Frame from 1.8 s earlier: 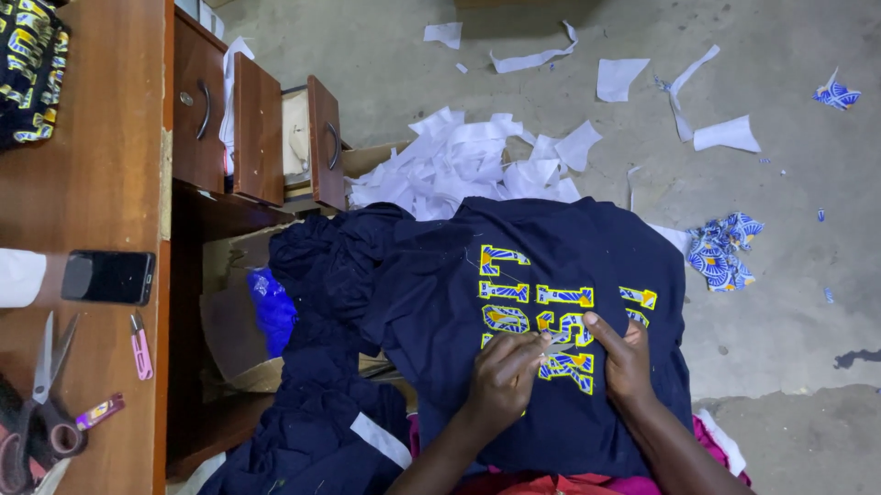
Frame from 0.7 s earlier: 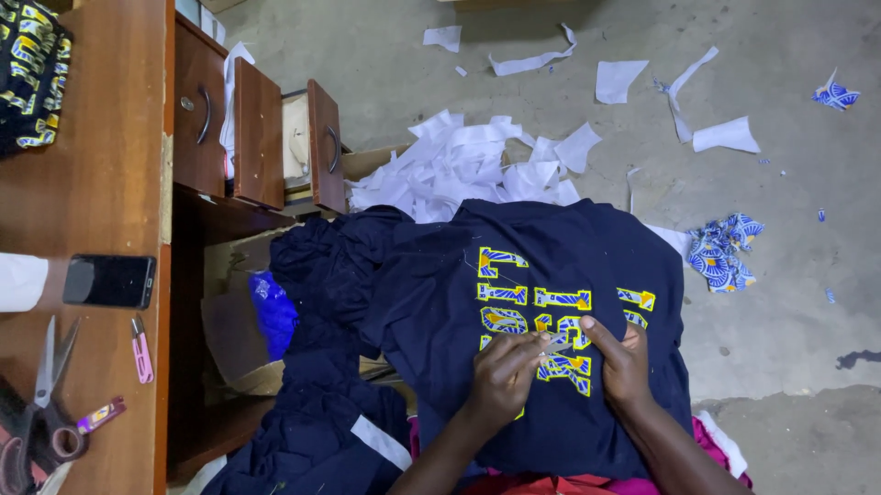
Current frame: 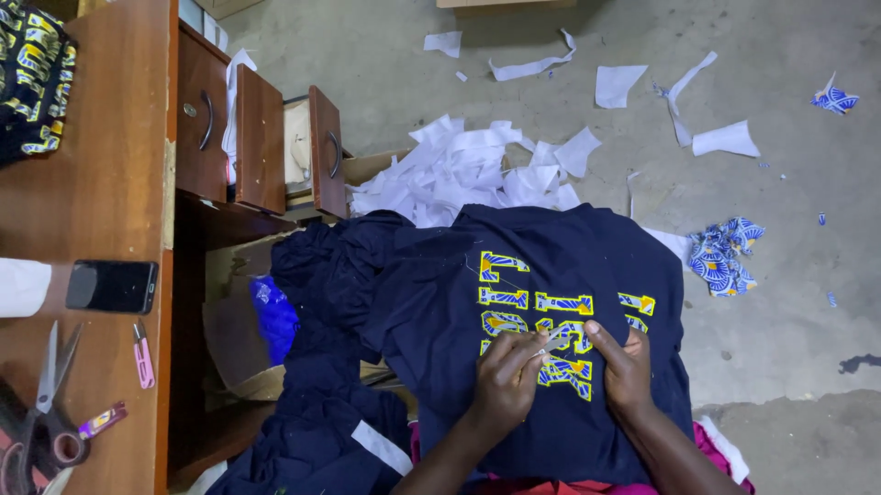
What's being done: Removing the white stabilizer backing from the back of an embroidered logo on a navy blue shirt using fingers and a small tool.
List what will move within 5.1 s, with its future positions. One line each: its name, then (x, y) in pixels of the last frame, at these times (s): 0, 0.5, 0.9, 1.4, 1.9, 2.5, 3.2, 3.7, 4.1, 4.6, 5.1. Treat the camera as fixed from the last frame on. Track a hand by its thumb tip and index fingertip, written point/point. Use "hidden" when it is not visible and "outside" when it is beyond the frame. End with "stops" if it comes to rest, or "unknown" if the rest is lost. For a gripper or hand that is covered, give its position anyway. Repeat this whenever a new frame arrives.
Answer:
small metal thread snips: (552, 346) (560, 333) (563, 349) (567, 347) (556, 356) (563, 351) (570, 361) (573, 352) (567, 349) (556, 381) (557, 378)
left hand: (541, 350)/(547, 332) (548, 343)/(556, 331) (552, 354)/(562, 340) (550, 353)/(562, 338) (553, 357)/(557, 343) (549, 357)/(560, 347) (554, 361)/(569, 357) (559, 364)/(571, 349) (552, 358)/(563, 348) (550, 383)/(558, 371) (551, 384)/(557, 370)

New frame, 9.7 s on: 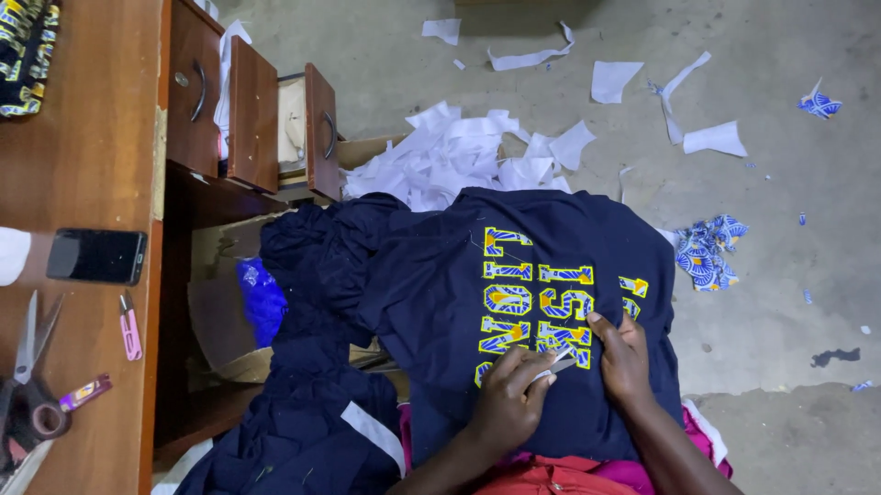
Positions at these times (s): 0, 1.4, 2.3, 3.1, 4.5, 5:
small metal thread snips: (557, 363) (564, 339) (558, 331) (557, 325) (554, 331) (523, 323)
left hand: (550, 373)/(555, 355) (547, 334)/(565, 335) (553, 327)/(558, 326) (542, 332)/(549, 319) (545, 331)/(548, 326) (524, 330)/(522, 315)
right hand: (591, 314)/(581, 303) (583, 316)/(576, 301) (570, 314)/(565, 297) (576, 308)/(575, 291) (577, 311)/(572, 291) (583, 320)/(569, 303)

